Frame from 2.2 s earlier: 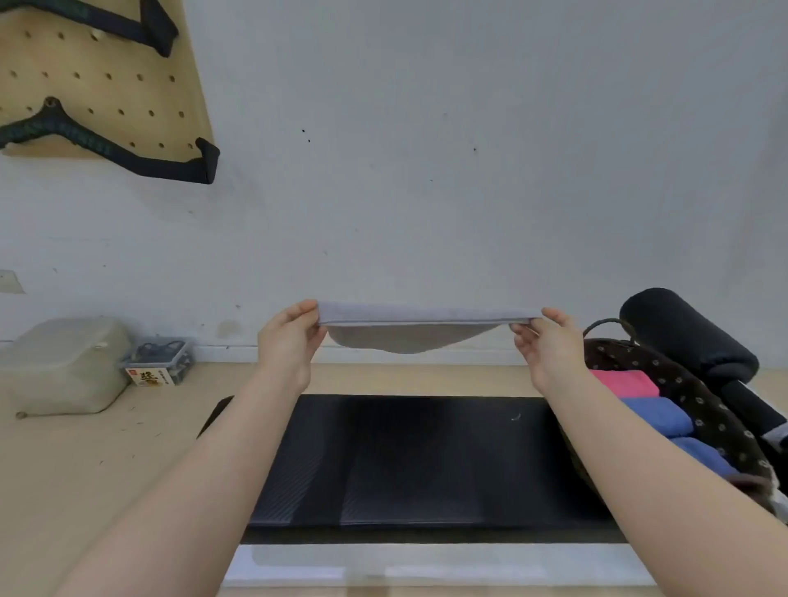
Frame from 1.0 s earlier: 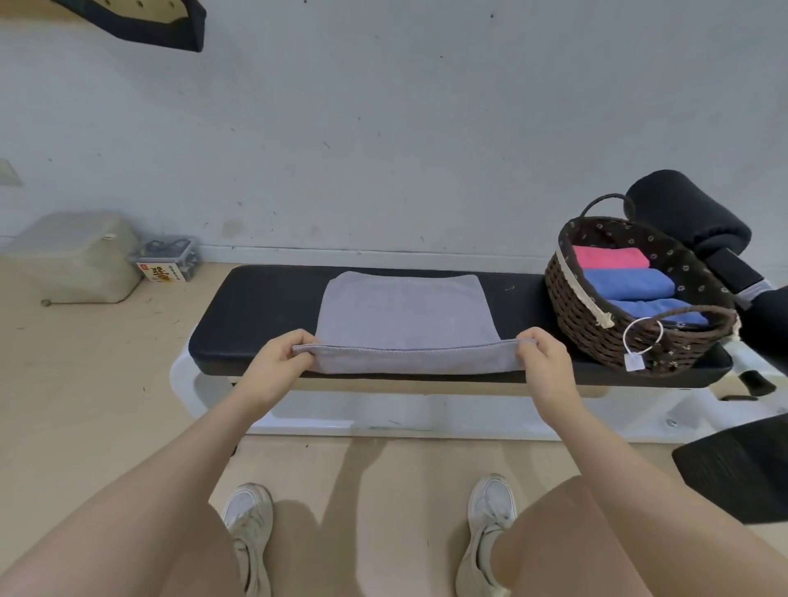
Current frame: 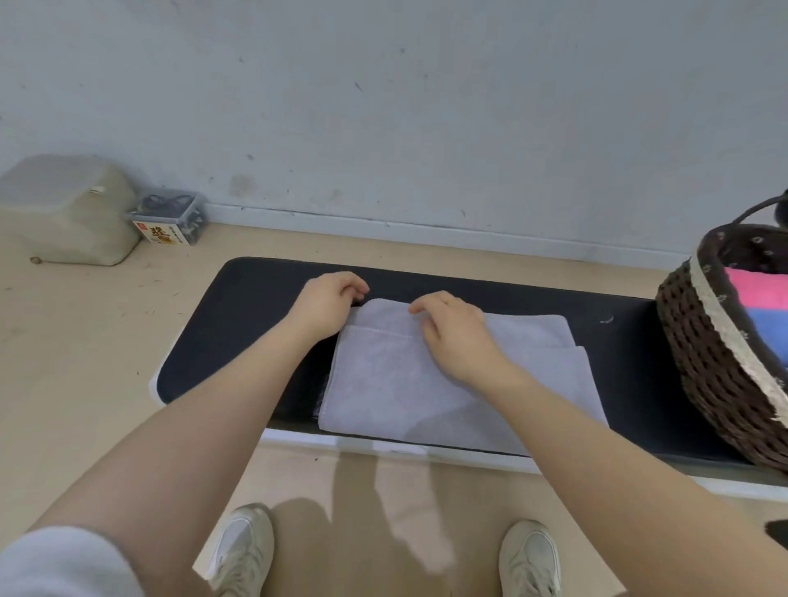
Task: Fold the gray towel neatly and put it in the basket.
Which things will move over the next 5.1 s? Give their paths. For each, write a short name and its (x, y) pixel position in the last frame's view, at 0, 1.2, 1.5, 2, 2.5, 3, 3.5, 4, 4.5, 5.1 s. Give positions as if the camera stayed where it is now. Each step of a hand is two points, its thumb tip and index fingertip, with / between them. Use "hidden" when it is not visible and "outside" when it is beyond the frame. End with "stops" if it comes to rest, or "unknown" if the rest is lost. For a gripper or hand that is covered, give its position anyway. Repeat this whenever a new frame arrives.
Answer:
gray towel: (453, 384) (457, 380) (465, 381) (461, 365) (456, 365) (456, 365) (461, 359) (481, 365) (435, 364) (404, 350)
left hand: (345, 283)/(365, 286) (383, 346)/(377, 331) (386, 318)/(380, 323) (369, 289)/(369, 304) (384, 313)/(390, 291) (433, 399)/(390, 308) (476, 372)/(459, 305) (496, 398)/(472, 311) (397, 351)/(391, 330) (343, 324)/(343, 294)
right hand: (428, 318)/(411, 308) (542, 353)/(546, 341) (552, 350)/(557, 356) (558, 320)/(551, 322) (524, 306)/(545, 277) (485, 364)/(505, 320) (567, 356)/(576, 364) (556, 344)/(556, 352) (444, 301)/(447, 301) (357, 325)/(358, 320)

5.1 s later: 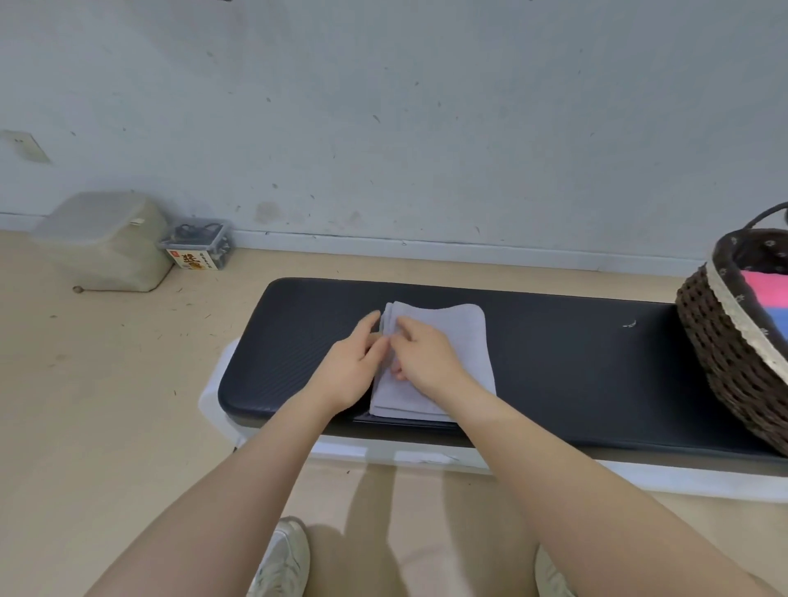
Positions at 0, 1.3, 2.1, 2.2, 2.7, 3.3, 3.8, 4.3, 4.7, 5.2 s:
gray towel: (441, 357) (490, 373) (435, 358) (432, 360) (449, 368) (647, 350) outside outside outside outside
left hand: (385, 334)/(382, 307) (498, 402)/(477, 326) (408, 317)/(414, 313) (433, 323)/(416, 291) (434, 338)/(423, 328) (583, 347)/(577, 297) outside (758, 299)/(762, 277) (757, 302)/(744, 297) (775, 297)/(766, 290)
right hand: (397, 334)/(396, 331) (503, 379)/(515, 363) (429, 367)/(409, 361) (416, 378)/(404, 368) (502, 401)/(480, 373) (719, 358)/(728, 316) outside outside outside outside

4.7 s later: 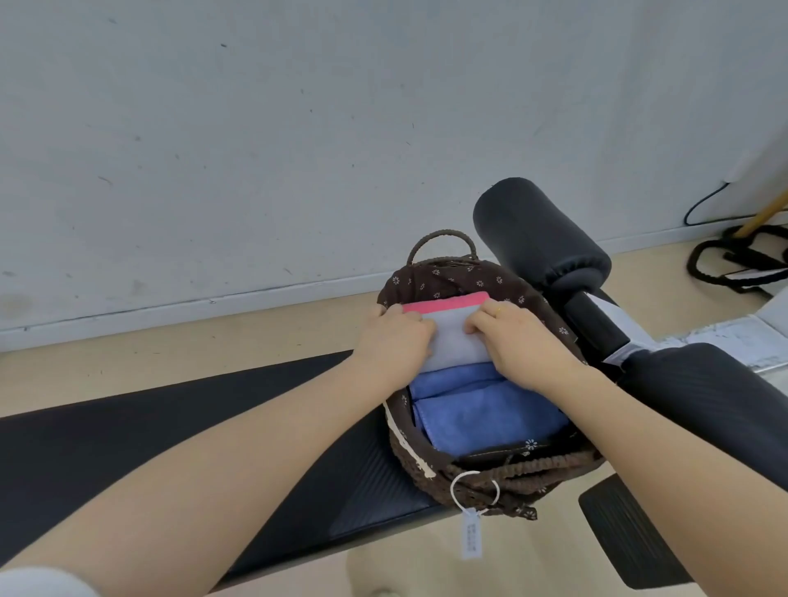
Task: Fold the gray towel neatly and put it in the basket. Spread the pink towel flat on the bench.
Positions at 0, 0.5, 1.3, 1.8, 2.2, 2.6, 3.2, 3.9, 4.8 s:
gray towel: (452, 338) (418, 338) hidden hidden hidden hidden hidden hidden hidden
left hand: (422, 338)/(420, 331) (371, 358)/(385, 343) outside unknown
right hand: (494, 338)/(470, 327) (434, 311)/(418, 305) outside unknown

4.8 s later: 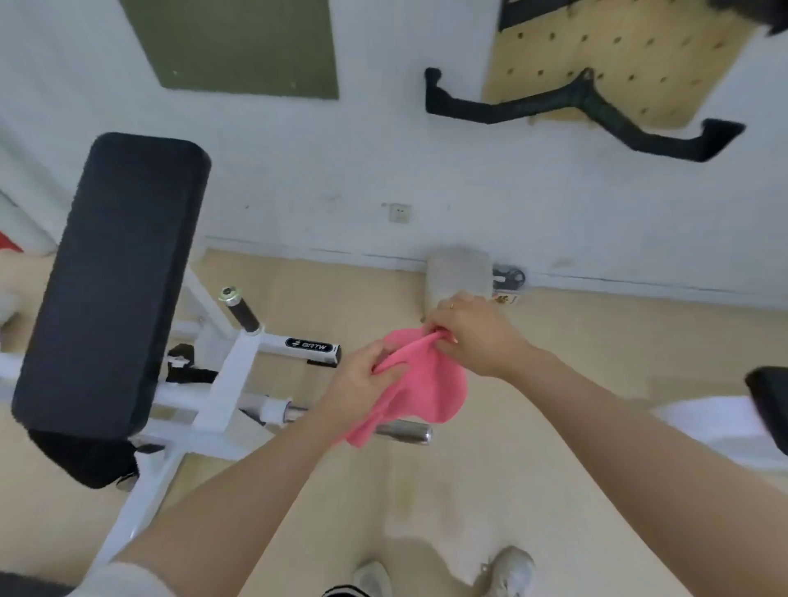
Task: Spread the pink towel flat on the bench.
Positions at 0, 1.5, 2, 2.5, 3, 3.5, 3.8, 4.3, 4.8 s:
pink towel: (416, 382) outside outside outside outside outside outside outside outside
left hand: (403, 366)/(408, 360) outside outside outside outside outside outside outside outside
right hand: (436, 333)/(422, 329) outside outside outside outside outside outside outside outside

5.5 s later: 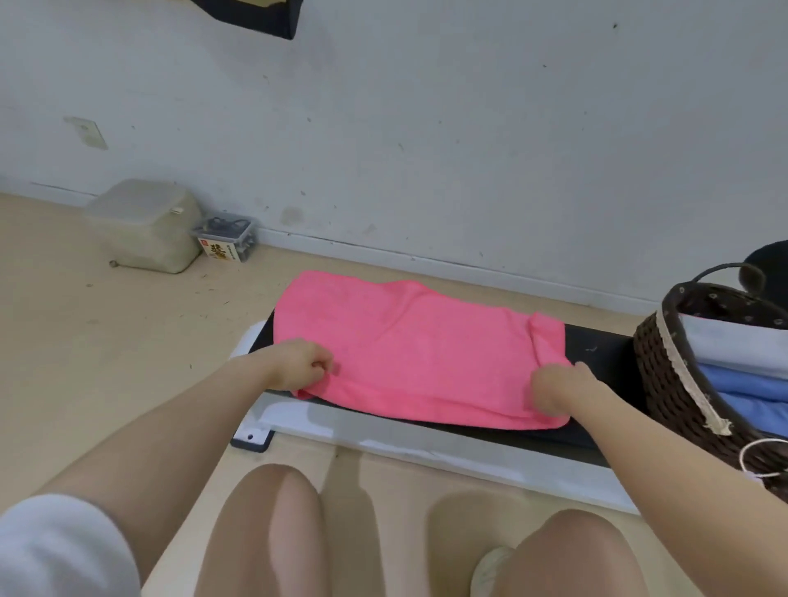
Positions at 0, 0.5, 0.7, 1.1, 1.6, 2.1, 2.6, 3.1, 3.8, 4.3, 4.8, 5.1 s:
pink towel: (421, 351) (425, 345) (421, 344) (407, 335) (409, 346) (407, 353) (404, 353) (438, 353) (442, 351) (445, 347) (439, 351) (439, 351)
left hand: (316, 369)/(322, 382) (267, 344)/(273, 350) (302, 336)/(300, 343) (302, 314)/(298, 317) (249, 338)/(232, 305) (410, 346)/(394, 309) (535, 406)/(531, 359) (559, 381)/(541, 347) (553, 375)/(536, 323) (555, 376)/(539, 321) (548, 386)/(526, 321) (424, 310)/(422, 300)
right hand: (546, 391)/(545, 401) (331, 329)/(323, 324) (310, 319)/(307, 307) (328, 324)/(312, 299) (298, 349)/(308, 310) (513, 363)/(521, 342) (569, 386)/(569, 386) (598, 367)/(599, 363) (588, 328)/(582, 321) (589, 321)/(590, 320) (560, 334)/(579, 320) (456, 306)/(457, 289)

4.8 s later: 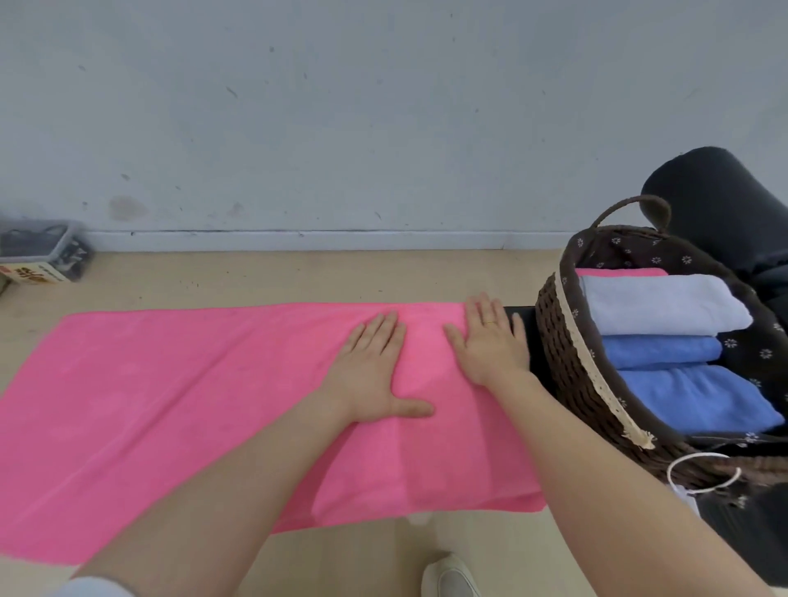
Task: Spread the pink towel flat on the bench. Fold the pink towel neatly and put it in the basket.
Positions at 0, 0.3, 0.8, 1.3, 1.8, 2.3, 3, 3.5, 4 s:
pink towel: (265, 409) (265, 409) (262, 403) (275, 403) (233, 442) (208, 485) (334, 430) (370, 459) (354, 438)
left hand: (435, 411)/(405, 318) (244, 349)/(255, 324) (74, 308)/(92, 338) (66, 303)/(65, 323) outside outside (337, 460)/(331, 467) (427, 488)/(439, 497) (367, 379)/(397, 380)
right hand: (451, 325)/(473, 297) (296, 327)/(303, 297) (140, 357)/(144, 315) (122, 363)/(167, 314) (151, 467)/(195, 388) (252, 467)/(292, 415) (514, 477)/(548, 484) (417, 428)/(414, 451) (383, 405)/(382, 396)

